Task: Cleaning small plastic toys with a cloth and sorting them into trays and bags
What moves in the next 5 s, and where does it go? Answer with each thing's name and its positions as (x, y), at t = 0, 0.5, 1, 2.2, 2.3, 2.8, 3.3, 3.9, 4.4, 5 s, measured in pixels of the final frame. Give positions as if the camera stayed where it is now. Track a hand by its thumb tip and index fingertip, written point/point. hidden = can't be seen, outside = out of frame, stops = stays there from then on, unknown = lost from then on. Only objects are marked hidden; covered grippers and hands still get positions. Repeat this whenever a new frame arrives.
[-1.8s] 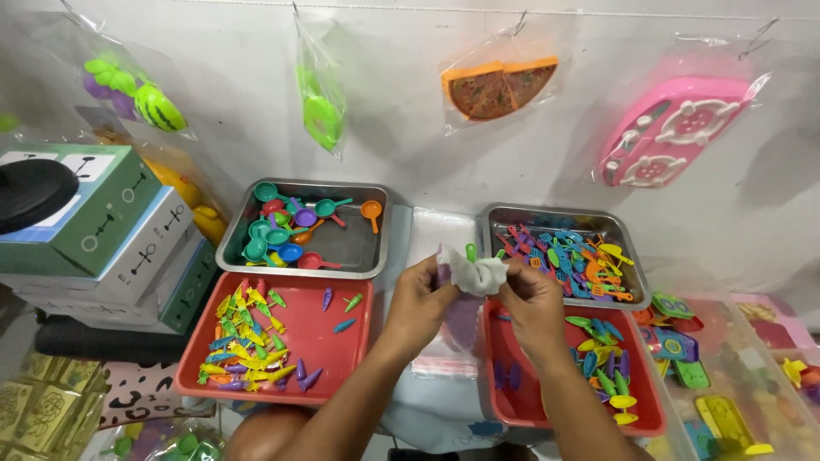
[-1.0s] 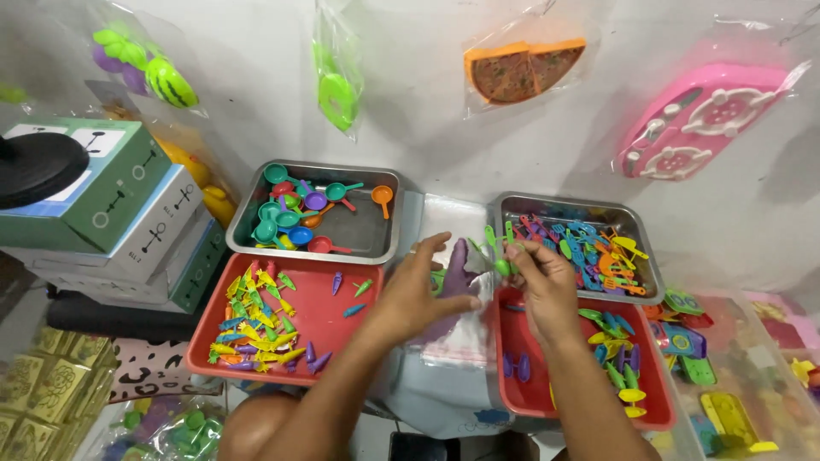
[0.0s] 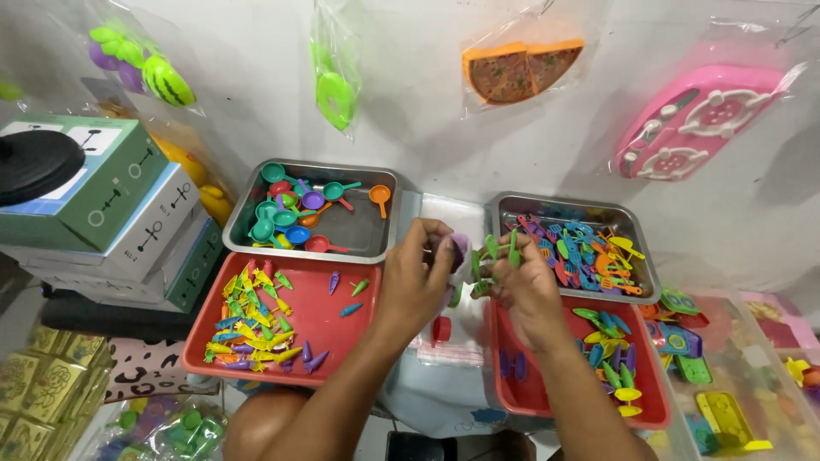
purple and grey cloth: (455, 259) (445, 275) (419, 240) (440, 249) (441, 250) (472, 257) (476, 280) (475, 294) (486, 307) (486, 306)
bunch of green toy utensils: (495, 255) (514, 263) (433, 282) stops
joined pair of green toy vegetables: (588, 315) (588, 315) (588, 315) (591, 319) (592, 322) (594, 298) (507, 249) (498, 260) hidden hidden
left hand: (448, 244)/(449, 236) (440, 226)/(452, 226) (420, 219)/(403, 238) (424, 212)/(424, 225) (426, 214)/(423, 227) (431, 221)/(453, 220) (497, 268)/(486, 261) (482, 246)/(473, 275) (488, 267)/(476, 286) (491, 271)/(476, 287)
right hand: (501, 259)/(504, 240) (491, 277)/(511, 241) (474, 281)/(491, 239) (599, 341)/(604, 330) (602, 338)/(605, 329) (610, 294)/(603, 288) (519, 253)/(522, 243) (487, 271)/(492, 241) (504, 268)/(484, 250) (506, 269)/(490, 252)

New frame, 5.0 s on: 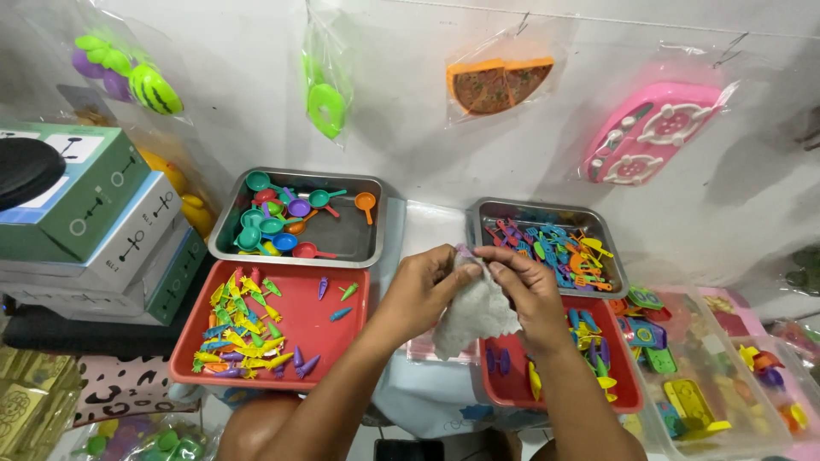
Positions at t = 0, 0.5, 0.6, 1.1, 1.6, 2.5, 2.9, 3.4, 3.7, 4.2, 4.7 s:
purple and grey cloth: (474, 305) (459, 278) (473, 283) (476, 278) (463, 285) (496, 280) (498, 280) (501, 282) (504, 287) (472, 266) (397, 223)
left hand: (479, 271)/(465, 287) (442, 237)/(457, 234) (458, 250)/(470, 236) (460, 255)/(471, 247) (468, 260)/(470, 251) (484, 261)/(477, 264) (476, 259)/(466, 277) (485, 267)/(482, 265) (497, 276)/(490, 266) (448, 244)/(453, 256) (372, 216)/(379, 214)
right hand: (492, 270)/(476, 254) (507, 254)/(511, 244) (508, 251)/(514, 243) (518, 251)/(528, 249) (485, 265)/(505, 239) (499, 268)/(502, 261) (496, 281)/(499, 289) (506, 277)/(506, 268) (498, 289)/(501, 275) (476, 286)/(482, 257) (459, 296)/(464, 260)

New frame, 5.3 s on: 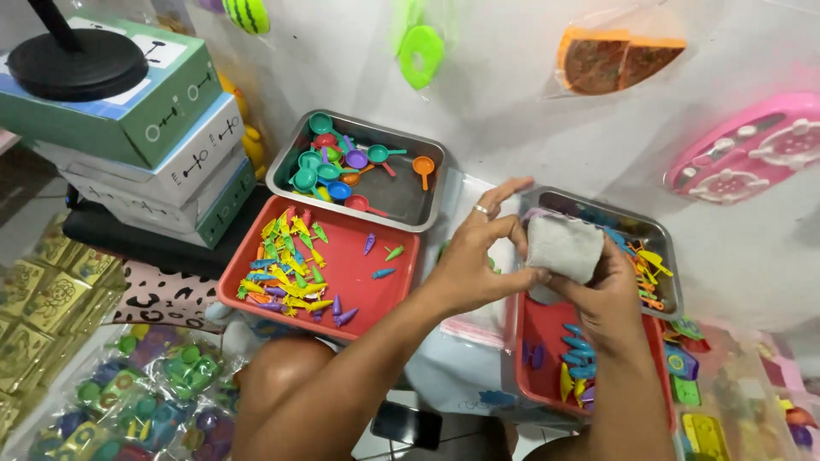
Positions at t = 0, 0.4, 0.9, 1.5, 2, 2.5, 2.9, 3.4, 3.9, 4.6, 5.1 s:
purple and grey cloth: (562, 251) (573, 266) (554, 257) (611, 236) (583, 243) (583, 242) (557, 217) (565, 225) (550, 231) (516, 247) (545, 227)
teal toy frying pan: (378, 154) (378, 154) (378, 154) (378, 154) (378, 154) (376, 129) (484, 212) (532, 209) (530, 213) (498, 224) (512, 231)
left hand: (542, 268)/(515, 253) (529, 263)/(542, 228) (522, 275)/(519, 251) (536, 296)/(551, 265) (362, 153)/(366, 139) (368, 141)/(365, 131) (457, 222)/(462, 208) (527, 231)/(532, 204) (519, 237)/(529, 201) (500, 202)/(515, 205) (501, 212)/(494, 212)
right hand: (540, 278)/(571, 232) (550, 287)/(580, 244) (581, 261)/(596, 217) (595, 232)/(555, 215) (635, 234)/(621, 220) (646, 224)/(613, 218) (509, 244)/(540, 215) (527, 248)/(552, 225) (521, 262)/(541, 225) (567, 245)/(533, 222) (574, 247)/(547, 235)

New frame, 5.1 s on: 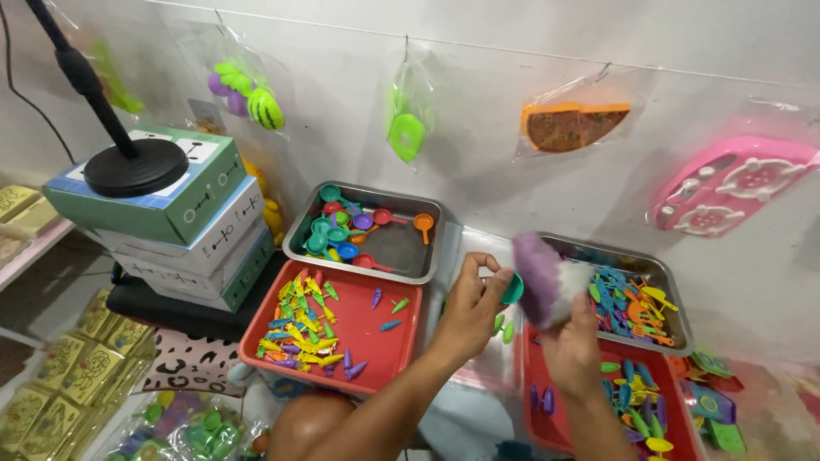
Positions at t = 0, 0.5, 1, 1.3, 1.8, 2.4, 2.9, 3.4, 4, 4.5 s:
purple and grey cloth: (546, 280) (541, 284) (556, 279) (544, 284) (567, 305) (526, 328) (526, 317) (583, 289) (569, 293) (587, 303)
teal toy frying pan: (511, 289) (526, 299) (540, 307) (542, 301) (544, 291) (523, 275) (464, 251) (372, 243) stops
left hand: (500, 272)/(495, 271) (518, 310)/(521, 310) (546, 322)/(541, 344) (547, 327)/(544, 359) (525, 317)/(535, 322) (490, 296)/(494, 299) (437, 269)/(436, 269) (356, 221)/(354, 214) (300, 288)/(309, 284) (312, 287)/(316, 280)
right hand: (576, 299)/(550, 288) (535, 301)/(522, 313) (569, 288)/(556, 312) (564, 289)/(558, 318) (611, 266)/(577, 286) (544, 302)/(533, 308) (562, 291)/(553, 290) (600, 286)/(598, 272) (604, 288)/(593, 276) (618, 291)/(605, 276)

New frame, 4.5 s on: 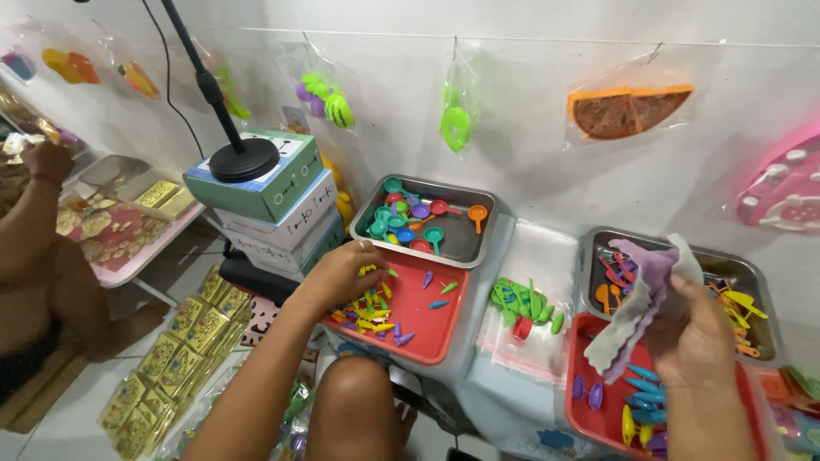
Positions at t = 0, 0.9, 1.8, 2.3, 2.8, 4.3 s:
purple and grey cloth: (644, 295) (598, 292) (556, 271) (569, 281) (567, 298) (570, 279)
small green toy carrots: hidden (545, 257) (544, 268) (543, 273) (553, 275) (561, 267)
left hand: (378, 274)/(382, 269) (534, 259)/(538, 252) (550, 285)/(555, 272) (549, 284)/(553, 266) (551, 283)/(552, 276) (546, 274)/(551, 270)
right hand: (679, 281)/(665, 267) (634, 269)/(619, 262) (563, 279)/(572, 251) (571, 281)/(585, 268) (586, 279)/(590, 268) (566, 275)/(568, 282)

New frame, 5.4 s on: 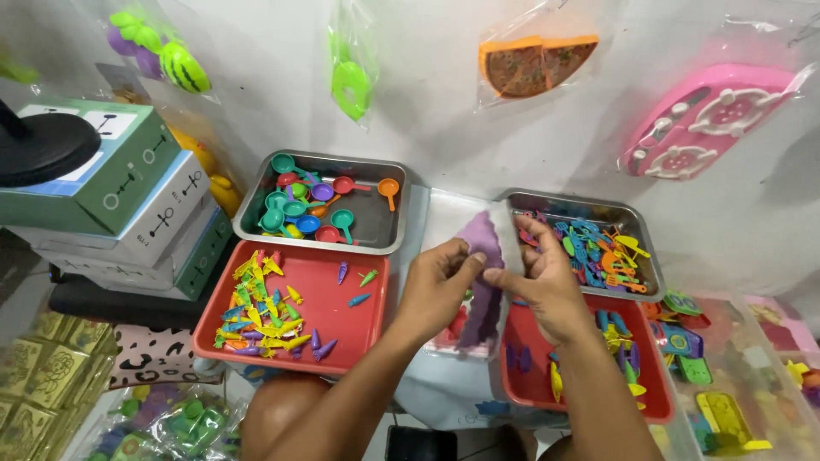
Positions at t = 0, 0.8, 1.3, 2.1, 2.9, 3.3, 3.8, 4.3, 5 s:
purple and grey cloth: (489, 269) (467, 265) (480, 271) (493, 268) (495, 203) stops
small red toy pot: (456, 327) (456, 327) (456, 327) (456, 327) (456, 327) (454, 312) (448, 294) stops
left hand: (480, 261)/(482, 270) (441, 257)/(442, 206) (448, 238)/(446, 237) (447, 244)/(430, 233) (415, 252)/(414, 237) (442, 342)/(442, 332) (445, 346)/(447, 327) (444, 326)/(438, 339) (449, 323)/(442, 339)
right hand: (485, 273)/(509, 222) (501, 270)/(508, 224) (521, 245)/(516, 236) (514, 249)/(517, 237) (540, 205)/(558, 184) (460, 329)/(459, 309) (456, 312)/(455, 296) stops

